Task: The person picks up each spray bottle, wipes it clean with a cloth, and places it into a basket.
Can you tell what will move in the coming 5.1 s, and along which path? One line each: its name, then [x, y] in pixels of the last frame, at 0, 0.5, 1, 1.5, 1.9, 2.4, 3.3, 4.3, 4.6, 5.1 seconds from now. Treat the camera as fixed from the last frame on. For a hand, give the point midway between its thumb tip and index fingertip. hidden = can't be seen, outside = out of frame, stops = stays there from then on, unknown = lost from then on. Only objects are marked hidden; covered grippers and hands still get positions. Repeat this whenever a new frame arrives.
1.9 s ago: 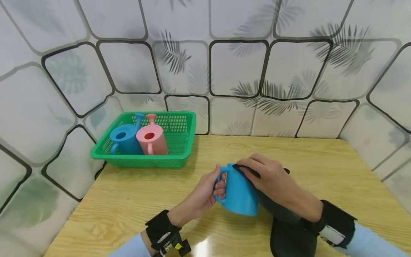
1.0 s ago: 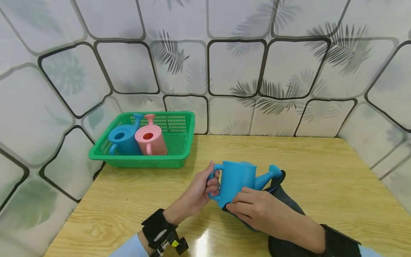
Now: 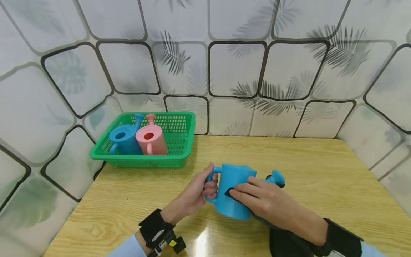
blue plastic watering can: [234, 190] [235, 195] [233, 194] [231, 190] [228, 180] [227, 180] [230, 191] [229, 192] [228, 189] [224, 182]
dark gray and blue cloth: [286, 242] [285, 232] [284, 229] [285, 235] [284, 241] [285, 204] [285, 238] [283, 235] [282, 238] [288, 205]
left hand: [213, 172] [213, 175] [211, 174] [208, 171] [202, 166] [200, 165] [207, 172] [205, 172] [204, 171] [198, 168]
right hand: [234, 198] [242, 179] [245, 175] [239, 188] [231, 208] [232, 213] [244, 186] [247, 181] [241, 193] [236, 211]

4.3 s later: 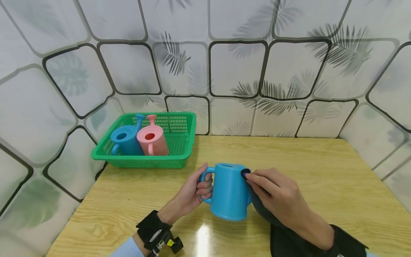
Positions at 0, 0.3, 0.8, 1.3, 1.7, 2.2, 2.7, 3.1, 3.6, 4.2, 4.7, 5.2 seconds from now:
blue plastic watering can: [230, 192] [229, 189] [225, 182] [224, 181] [225, 183] [228, 192] [230, 192] [229, 189] [228, 188] [229, 189] [229, 189] [230, 182]
dark gray and blue cloth: [284, 236] [284, 239] [289, 205] [289, 204] [290, 204] [281, 233] [282, 234] [283, 234] [281, 230] [286, 226] [282, 230] [281, 234]
left hand: [206, 172] [204, 171] [199, 168] [197, 167] [199, 168] [204, 174] [205, 174] [204, 172] [202, 172] [202, 172] [203, 173] [206, 180]
right hand: [248, 181] [242, 194] [237, 211] [239, 209] [242, 200] [255, 183] [257, 182] [254, 186] [260, 183] [272, 178] [260, 185] [253, 187]

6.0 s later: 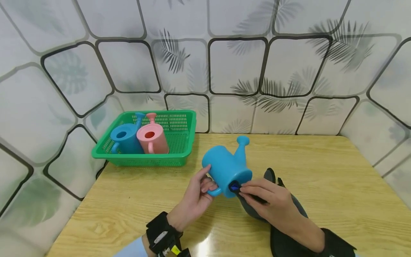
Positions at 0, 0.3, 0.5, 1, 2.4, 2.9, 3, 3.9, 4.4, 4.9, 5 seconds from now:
dark gray and blue cloth: [294, 207] [293, 206] [293, 207] [282, 224] [268, 180] [269, 181] [269, 181] [255, 194] [255, 194] [269, 175] [270, 177]
right hand: [242, 194] [233, 198] [233, 197] [252, 174] [228, 197] [228, 194] [229, 195] [248, 176] [253, 176] [245, 189] [240, 192]

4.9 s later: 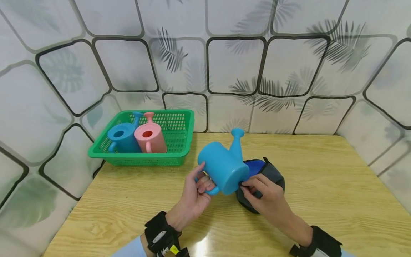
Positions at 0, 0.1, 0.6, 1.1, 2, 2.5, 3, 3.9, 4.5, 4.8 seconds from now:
blue plastic watering can: [223, 166] [223, 166] [225, 167] [223, 168] [225, 176] [223, 181] [229, 176] [231, 183] stops
dark gray and blue cloth: [266, 175] [268, 176] [267, 182] [268, 177] [268, 179] [272, 180] [311, 139] [289, 177] stops
left hand: [199, 172] [199, 172] [200, 172] [199, 173] [201, 179] [207, 189] [207, 185] [215, 189] stops
right hand: [243, 189] [238, 192] [228, 202] [238, 194] [291, 147] [309, 144] [308, 110] [231, 182] [240, 204] [234, 194]

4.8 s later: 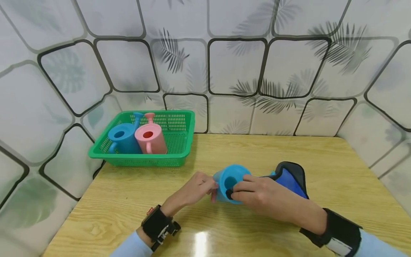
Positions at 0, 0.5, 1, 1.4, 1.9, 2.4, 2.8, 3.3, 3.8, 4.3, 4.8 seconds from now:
blue plastic watering can: [231, 183] [236, 187] [234, 184] [233, 185] [235, 188] [234, 186] [233, 185] [234, 183] [240, 187] [238, 188] [241, 194]
dark gray and blue cloth: [290, 181] [293, 181] [294, 186] [291, 182] [286, 212] [291, 180] [291, 185] [302, 159] [293, 166] [290, 166] [282, 165]
left hand: [214, 191] [216, 193] [213, 192] [212, 192] [214, 193] [211, 193] [216, 196] [217, 202] [223, 205] [220, 206] [224, 208]
right hand: [235, 196] [241, 184] [242, 211] [243, 199] [250, 181] [249, 192] [250, 204] [310, 114] [243, 163] [256, 174] [235, 170]

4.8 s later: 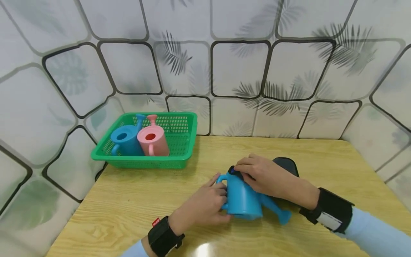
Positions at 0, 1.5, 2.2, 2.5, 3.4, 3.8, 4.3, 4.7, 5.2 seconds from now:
blue plastic watering can: [243, 198] [240, 185] [244, 200] [245, 201] [243, 199] [238, 192] [236, 188] [236, 187] [239, 198]
dark gray and blue cloth: [286, 168] [284, 183] [286, 174] [287, 207] [286, 174] [285, 182] [285, 185] [285, 185] [283, 211]
left hand: [227, 211] [224, 206] [226, 213] [226, 215] [224, 212] [221, 208] [220, 205] [220, 206] [221, 210]
right hand: [238, 173] [242, 219] [246, 190] [252, 180] [249, 189] [245, 211] [244, 222] [246, 216] [253, 185]

